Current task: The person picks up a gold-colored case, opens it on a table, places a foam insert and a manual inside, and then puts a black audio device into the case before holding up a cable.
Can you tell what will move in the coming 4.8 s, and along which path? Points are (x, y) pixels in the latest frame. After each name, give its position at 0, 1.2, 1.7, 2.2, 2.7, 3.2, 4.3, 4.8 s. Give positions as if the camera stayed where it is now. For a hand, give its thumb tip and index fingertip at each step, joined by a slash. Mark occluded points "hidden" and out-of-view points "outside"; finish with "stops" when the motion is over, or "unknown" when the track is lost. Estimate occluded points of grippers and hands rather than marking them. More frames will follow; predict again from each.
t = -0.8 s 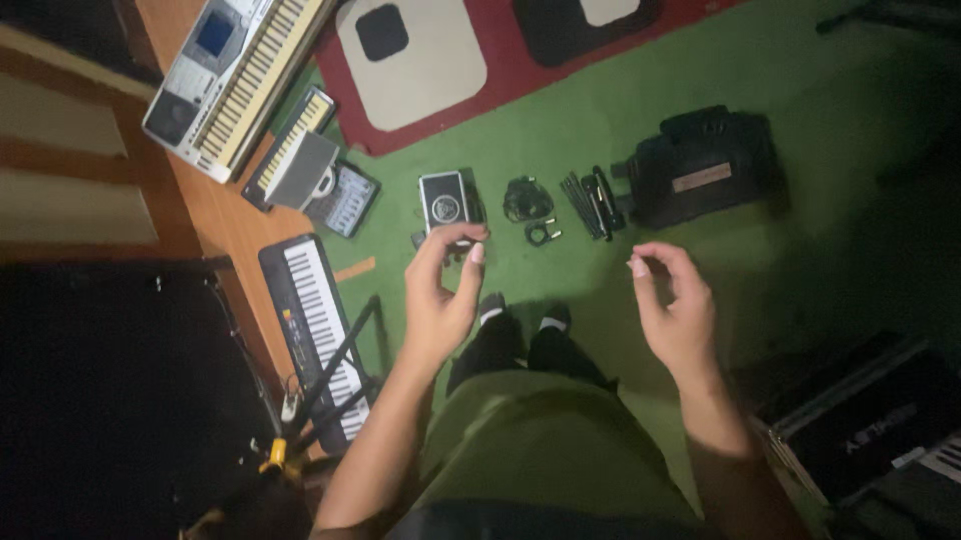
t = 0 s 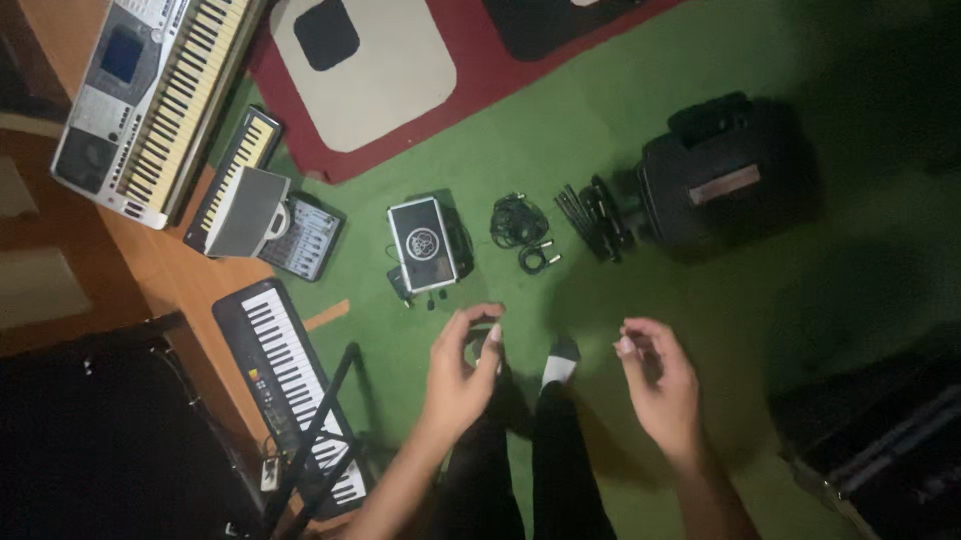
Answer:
small coiled black XLR cable: (535, 260) (535, 260) (534, 286) (536, 295) (523, 292) (512, 320) outside outside
left hand: (494, 333)/(498, 313) (516, 276)/(503, 265) (520, 283)/(515, 271) (526, 289)/(523, 284) (510, 300)/(509, 295) (494, 356)/(485, 341) outside outside
right hand: (625, 346)/(628, 325) (558, 284)/(578, 268) (542, 286)/(563, 271) (537, 298)/(553, 288) (530, 304)/(543, 296) (530, 340)/(536, 321) outside outside

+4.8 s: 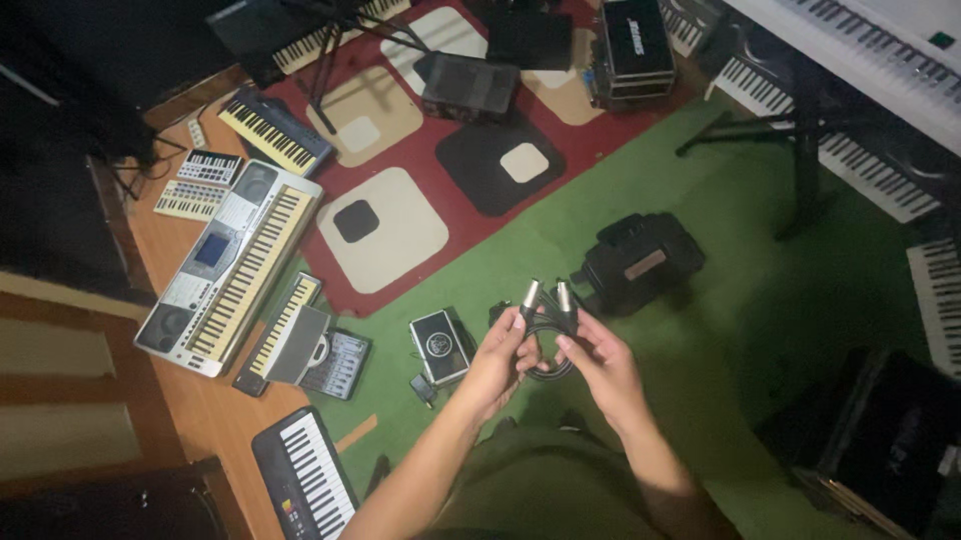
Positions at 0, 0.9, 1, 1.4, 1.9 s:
small coiled black XLR cable: (547, 337) (622, 349) (641, 346) (715, 352) (795, 319)
left hand: (521, 318)/(542, 313) (613, 328)/(627, 342) (634, 324)/(644, 340) (706, 319)/(701, 345) (787, 291)/(780, 312)
right hand: (562, 344)/(568, 309) (632, 355)/(649, 327) (650, 360)/(669, 326) (730, 372)/(730, 345) (811, 347)/(816, 324)

